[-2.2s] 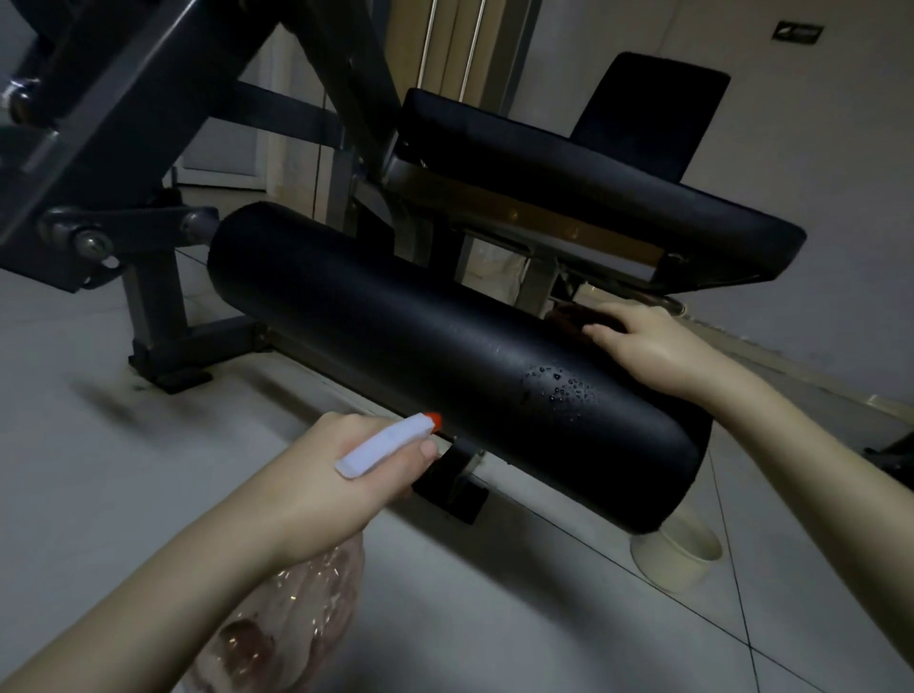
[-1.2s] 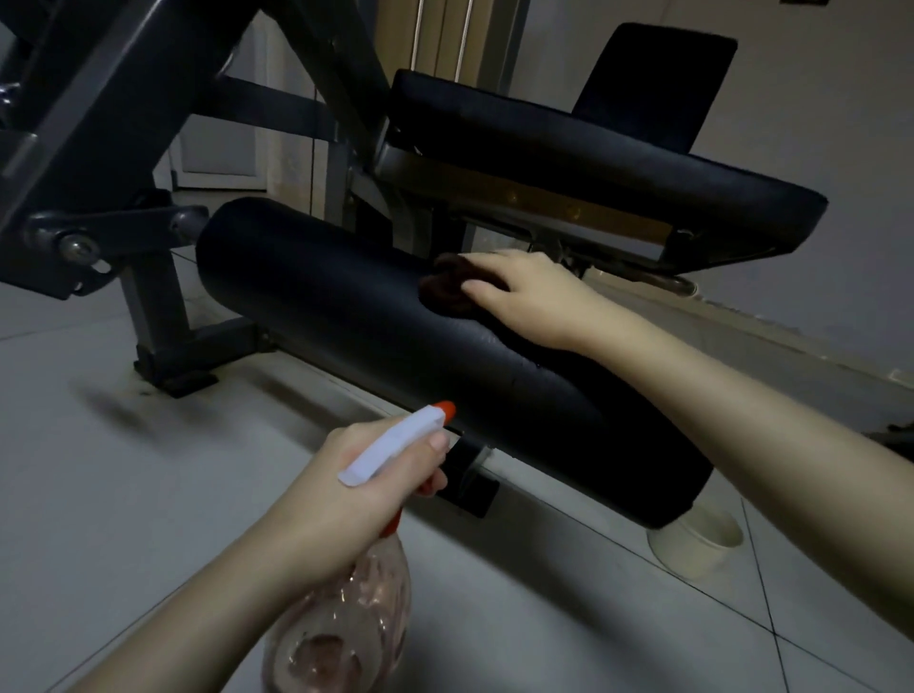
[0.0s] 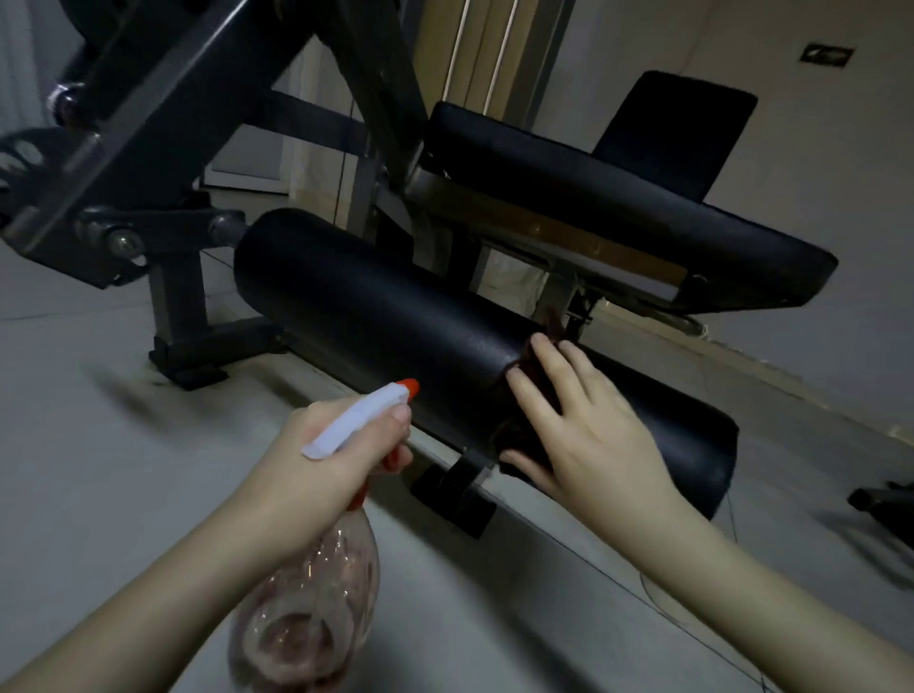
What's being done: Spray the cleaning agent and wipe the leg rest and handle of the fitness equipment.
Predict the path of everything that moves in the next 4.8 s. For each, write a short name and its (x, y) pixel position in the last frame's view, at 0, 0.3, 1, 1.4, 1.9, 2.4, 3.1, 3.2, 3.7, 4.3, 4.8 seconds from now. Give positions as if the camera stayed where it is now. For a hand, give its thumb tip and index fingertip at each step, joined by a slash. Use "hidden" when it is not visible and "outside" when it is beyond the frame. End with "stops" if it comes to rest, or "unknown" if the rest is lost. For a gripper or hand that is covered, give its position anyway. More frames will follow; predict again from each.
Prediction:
pink translucent spray bottle: (326, 557) (349, 545) (337, 489) (305, 473) (258, 460) (178, 492) (192, 463) (188, 459) (189, 452) (222, 441) (209, 460)
dark brown cloth: (514, 406) (494, 384) (409, 288) (357, 258) (316, 234) (260, 201) (326, 269) (328, 261) (365, 234) (296, 238) (277, 239)
left hand: (426, 406)/(419, 410) (424, 399)/(439, 410) (403, 337)/(409, 350) (357, 339)/(369, 340) (318, 335)/(333, 356) (252, 349)/(270, 378) (266, 315)/(288, 344) (266, 313)/(288, 335) (272, 305)/(287, 328) (272, 306)/(284, 358) (265, 321)/(273, 341)
right hand: (518, 470)/(529, 384) (491, 448)/(502, 355) (378, 308)/(397, 240) (335, 265)/(355, 220) (296, 231)/(317, 209) (247, 202)/(258, 191) (303, 291)/(320, 223) (310, 279)/(325, 223) (351, 238)/(361, 231) (287, 238)/(277, 204) (275, 245)/(262, 218)

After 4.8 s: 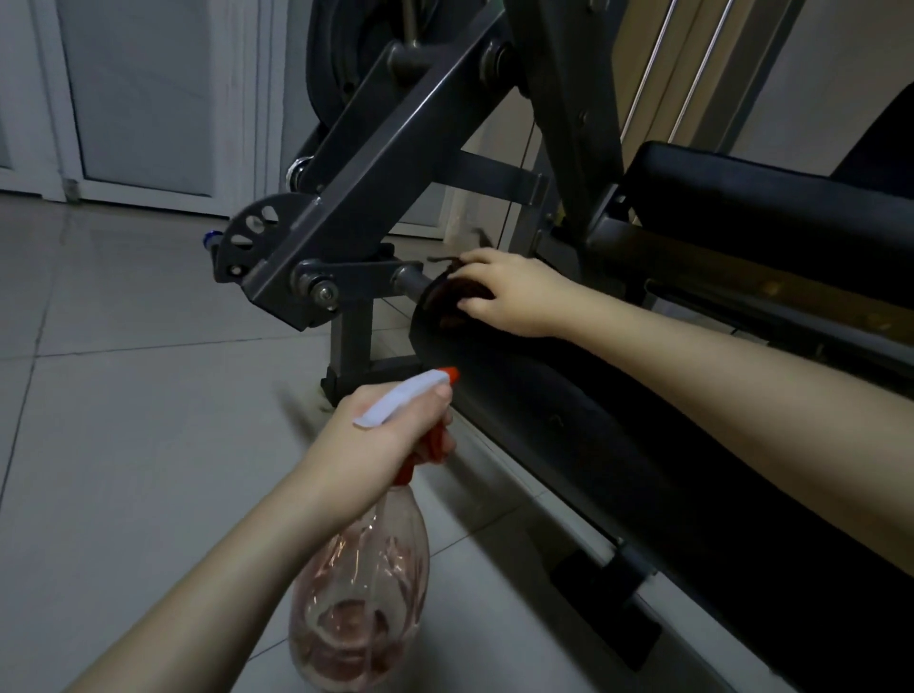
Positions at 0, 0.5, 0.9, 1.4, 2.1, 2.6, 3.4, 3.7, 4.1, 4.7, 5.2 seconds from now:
pink translucent spray bottle: (371, 537) (381, 571) (418, 579) (410, 596) (475, 610) (503, 660) outside outside (491, 670) (454, 660) (432, 641)
dark brown cloth: (457, 293) (533, 338) (573, 366) (656, 409) (883, 522) outside (881, 580) (690, 441) (651, 421) (650, 271) (620, 367)
left hand: (440, 383)/(449, 410) (496, 392)/(487, 451) (540, 394)/(527, 440) (544, 403)/(519, 465) (627, 427)/(596, 472) (683, 483)/(632, 473) (734, 540)/(686, 530) (683, 532)/(646, 558) (630, 492)/(616, 521) (581, 480)/(555, 541) (549, 477)/(529, 543)
right hand: (455, 300)/(444, 270) (506, 367)/(508, 305) (573, 354)/(550, 312) (640, 393)/(634, 329) (889, 508)/(833, 430) outside (891, 630)/(884, 529) (699, 435)/(712, 378) (653, 423)/(666, 342) (676, 203)/(672, 205) (636, 330)/(639, 339)

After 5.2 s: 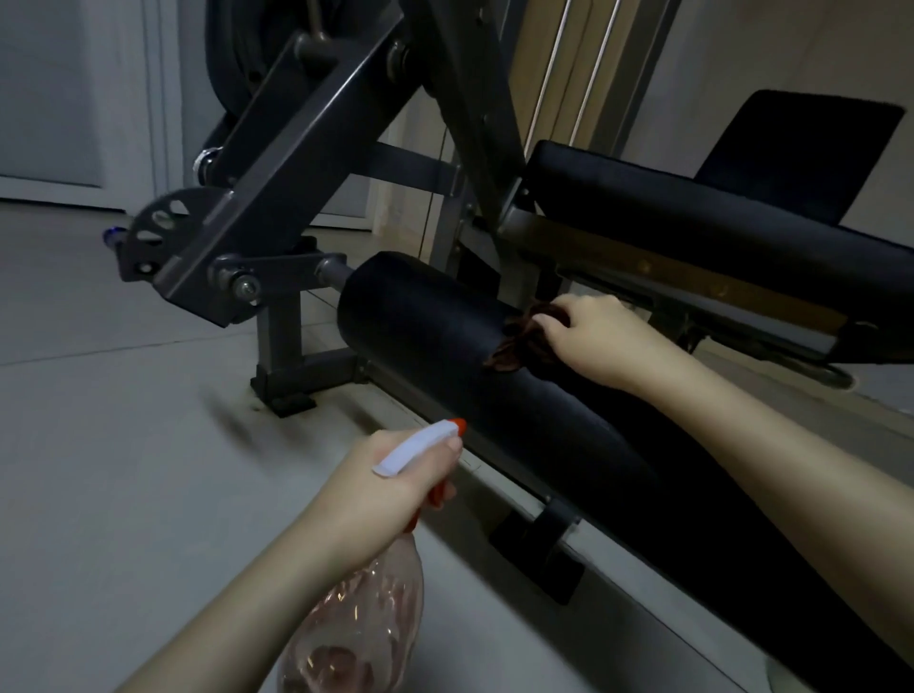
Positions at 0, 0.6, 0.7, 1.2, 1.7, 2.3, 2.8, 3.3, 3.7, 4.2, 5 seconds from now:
pink translucent spray bottle: (368, 577) (366, 498) (350, 485) (330, 479) (332, 484) (377, 503) (320, 543) (314, 537) (300, 540) (326, 538) (398, 595)
dark brown cloth: (524, 339) (505, 322) (496, 315) (446, 294) (371, 264) (450, 313) (497, 297) (448, 324) (363, 284) (487, 347) (620, 357)
left hand: (460, 431)/(449, 490) (420, 378)/(421, 425) (389, 365)/(397, 420) (406, 341)/(398, 379) (409, 372)/(402, 390) (457, 363)/(470, 382) (422, 381)/(431, 423) (407, 390)/(420, 432) (395, 398)/(399, 443) (426, 386)/(423, 434) (531, 430)/(510, 483)
right hand: (533, 306)/(539, 314) (488, 350)/(486, 280) (479, 329)/(472, 279) (439, 294)/(435, 273) (368, 257)/(376, 236) (457, 315)/(442, 274) (504, 305)/(494, 290) (442, 329)/(437, 278) (363, 302)/(353, 270) (494, 355)/(468, 318) (623, 366)/(610, 361)

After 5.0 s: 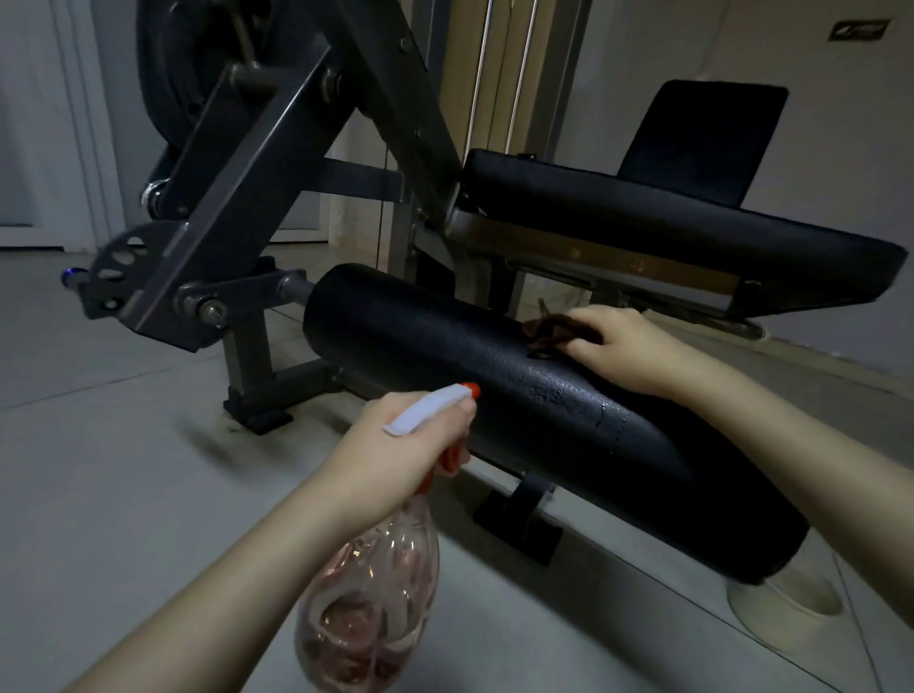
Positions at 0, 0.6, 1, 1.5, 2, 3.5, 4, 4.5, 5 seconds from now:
pink translucent spray bottle: (383, 543) (410, 552) (413, 553) (399, 541) (417, 548) (320, 505) (285, 529) (314, 518) (330, 511)
dark brown cloth: (554, 334) (591, 382) (666, 366) (676, 405) (625, 427) (367, 321) (329, 303) (379, 311) (441, 288)
left hand: (473, 398)/(467, 446) (498, 409)/(488, 458) (505, 411)/(497, 452) (489, 407)/(483, 425) (496, 417)/(495, 461) (365, 380)/(375, 404) (335, 398)/(346, 432) (368, 389)/(367, 431) (385, 383)/(384, 429)
right hand: (557, 341)/(547, 338) (602, 391)/(585, 343) (671, 370)/(654, 351) (677, 415)/(665, 363) (647, 469)/(633, 401) (370, 324)/(365, 285) (340, 329)/(323, 288) (380, 330)/(387, 283) (443, 293)/(444, 282)

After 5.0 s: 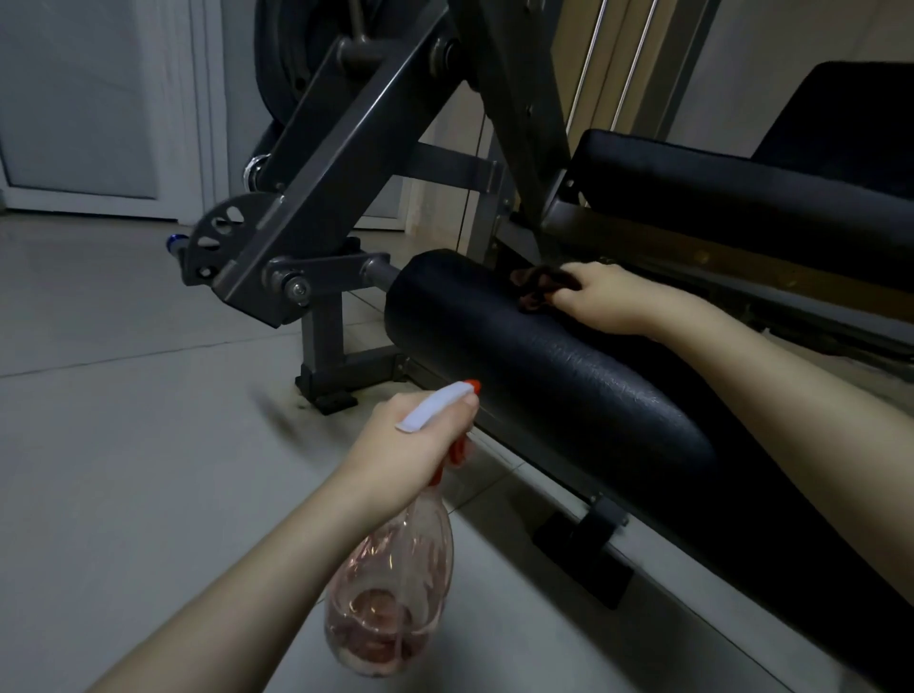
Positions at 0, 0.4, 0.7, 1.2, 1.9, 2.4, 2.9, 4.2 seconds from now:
pink translucent spray bottle: (403, 532) (387, 527) (355, 518) (349, 517) (377, 525) (345, 531) (391, 536) (378, 533)
dark brown cloth: (541, 284) (565, 298) (532, 328) (498, 259) (461, 317) (400, 280) (557, 362) (423, 306)
left hand: (481, 391)/(469, 442) (450, 370)/(451, 427) (414, 360)/(408, 419) (405, 363)/(403, 418) (426, 385)/(434, 428) (400, 395)/(401, 438) (454, 383)/(457, 437) (440, 392)/(434, 444)
right hand: (546, 290)/(544, 278) (567, 298)/(569, 280) (529, 337)/(528, 284) (503, 259)/(505, 250) (457, 319)/(462, 267) (403, 271)/(403, 248) (557, 378)/(539, 309) (419, 299)/(425, 263)

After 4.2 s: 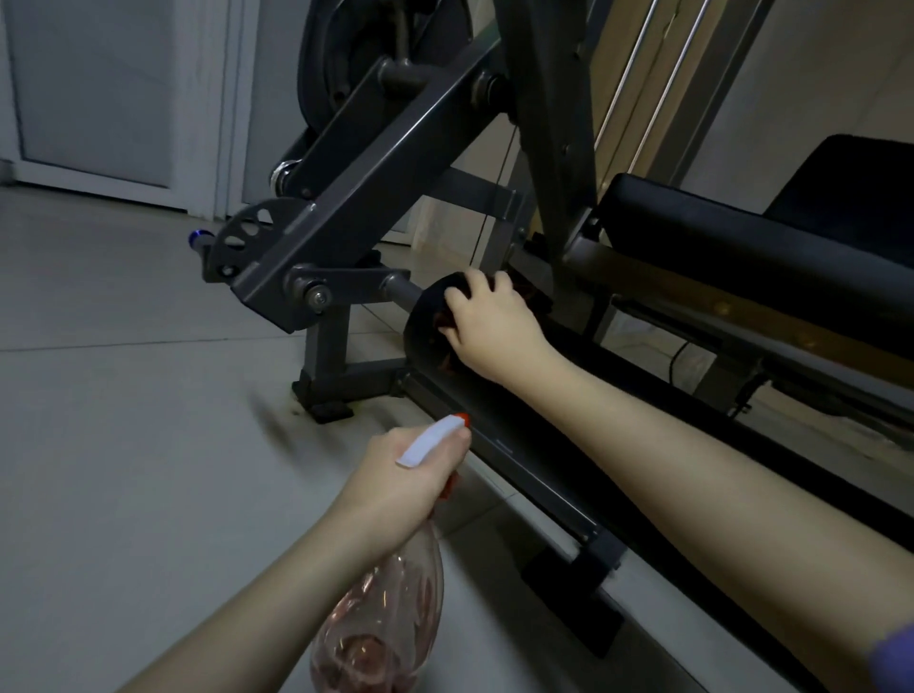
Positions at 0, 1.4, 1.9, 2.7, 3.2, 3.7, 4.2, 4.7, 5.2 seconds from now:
pink translucent spray bottle: (390, 564) (405, 579) (414, 578) (368, 570) (409, 571) (421, 577) (415, 593) (420, 580) (378, 558)
dark brown cloth: (447, 329) (591, 384) (610, 347) (428, 331) (517, 356) (615, 381) (664, 354) (519, 384) (431, 314)
left hand: (467, 421)/(452, 474) (487, 425)/(478, 483) (492, 426)/(482, 486) (440, 429)/(433, 478) (488, 420)/(481, 471) (516, 417)/(509, 465) (515, 427)/(499, 487) (505, 434)/(492, 490) (454, 430)/(438, 477)
right hand: (444, 322)/(453, 286) (575, 390)/(577, 331) (599, 348)/(600, 299) (419, 329)/(420, 271) (522, 388)/(501, 317) (614, 391)/(606, 345) (655, 356)/(646, 351) (502, 390)/(517, 317) (409, 319)/(417, 269)

